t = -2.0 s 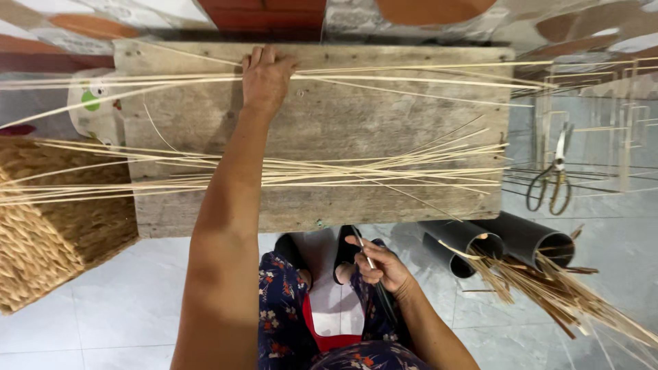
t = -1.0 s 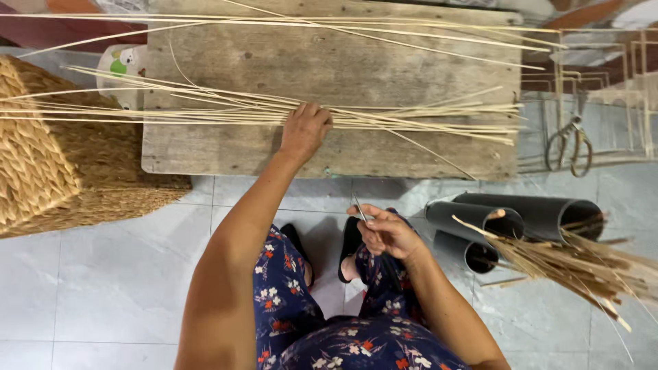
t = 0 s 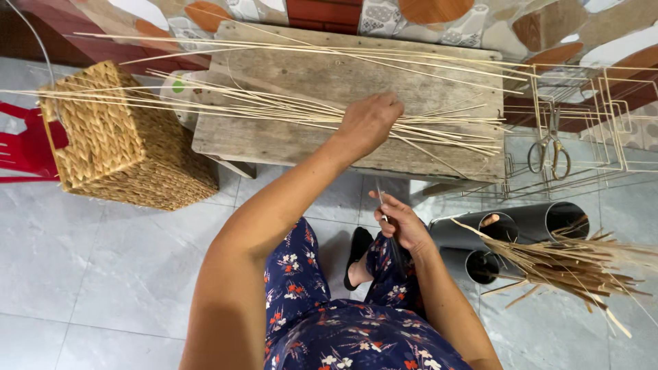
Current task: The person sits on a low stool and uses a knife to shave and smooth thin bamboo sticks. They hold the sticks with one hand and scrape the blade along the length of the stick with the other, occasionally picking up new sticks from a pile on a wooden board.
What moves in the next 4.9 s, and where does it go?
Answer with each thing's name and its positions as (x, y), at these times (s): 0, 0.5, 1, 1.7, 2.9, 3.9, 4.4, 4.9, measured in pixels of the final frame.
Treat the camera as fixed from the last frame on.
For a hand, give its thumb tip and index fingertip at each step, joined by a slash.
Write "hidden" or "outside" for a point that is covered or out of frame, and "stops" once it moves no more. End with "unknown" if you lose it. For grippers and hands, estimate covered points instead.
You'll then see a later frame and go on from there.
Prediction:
black-handled knife: (391, 228) (407, 253) (379, 270) (452, 246) (482, 236) (389, 271) (421, 253) (434, 252)
thin bamboo stick: hidden (343, 202) (330, 247) (293, 263) (287, 259) (370, 216) (365, 233) (347, 241)
left hand: (390, 115)/(396, 113) (340, 209)/(341, 200) (326, 256)/(327, 247) (269, 272)/(272, 262) (269, 265)/(275, 254) (335, 235)/(339, 230) (353, 242)/(357, 236) (328, 250)/(333, 243)
right hand: (384, 206)/(372, 194) (396, 232)/(386, 197) (368, 254)/(357, 226) (446, 224)/(437, 199) (477, 211)/(467, 186) (376, 257)/(365, 214) (410, 239)/(402, 211) (424, 232)/(418, 205)

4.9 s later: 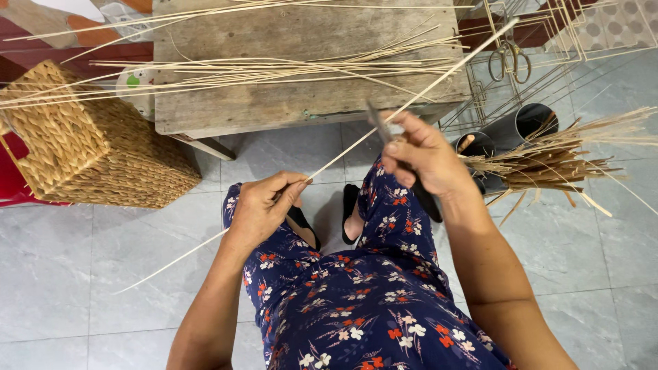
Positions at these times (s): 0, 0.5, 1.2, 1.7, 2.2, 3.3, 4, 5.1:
black-handled knife: (403, 161) (430, 145) (475, 126) (397, 163) (344, 197) (311, 202) (366, 130) outside
thin bamboo stick: (319, 172) (294, 186) (240, 181) (196, 94) (193, 152) (311, 124) (328, 106) outside
left hand: (303, 184)/(307, 178) (276, 198)/(281, 191) (232, 190)/(235, 183) (202, 111)/(195, 103) (189, 154)/(184, 144) (250, 186)/(251, 180) (222, 191)/(224, 184) (124, 40)/(148, 35)
right hand: (390, 144)/(378, 120) (419, 123)/(410, 107) (470, 97)/(471, 61) (383, 145)/(371, 112) (336, 181)/(301, 136) (290, 193)/(270, 154) (353, 117)/(341, 91) outside

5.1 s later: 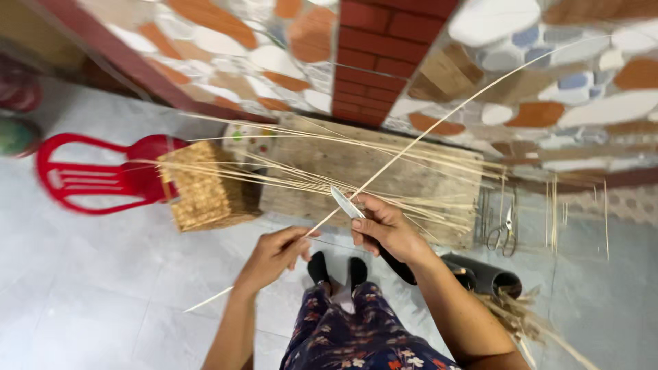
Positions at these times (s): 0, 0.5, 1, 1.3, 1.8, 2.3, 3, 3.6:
black-handled knife: (372, 234) (342, 221) (200, 282) outside outside outside outside outside
thin bamboo stick: (380, 172) (290, 199) (142, 325) outside outside outside outside outside
left hand: (302, 244)/(310, 237) (225, 311)/(229, 291) outside outside outside outside outside outside
right hand: (358, 222)/(348, 203) (318, 210)/(301, 191) (167, 289)/(142, 278) outside outside outside outside outside

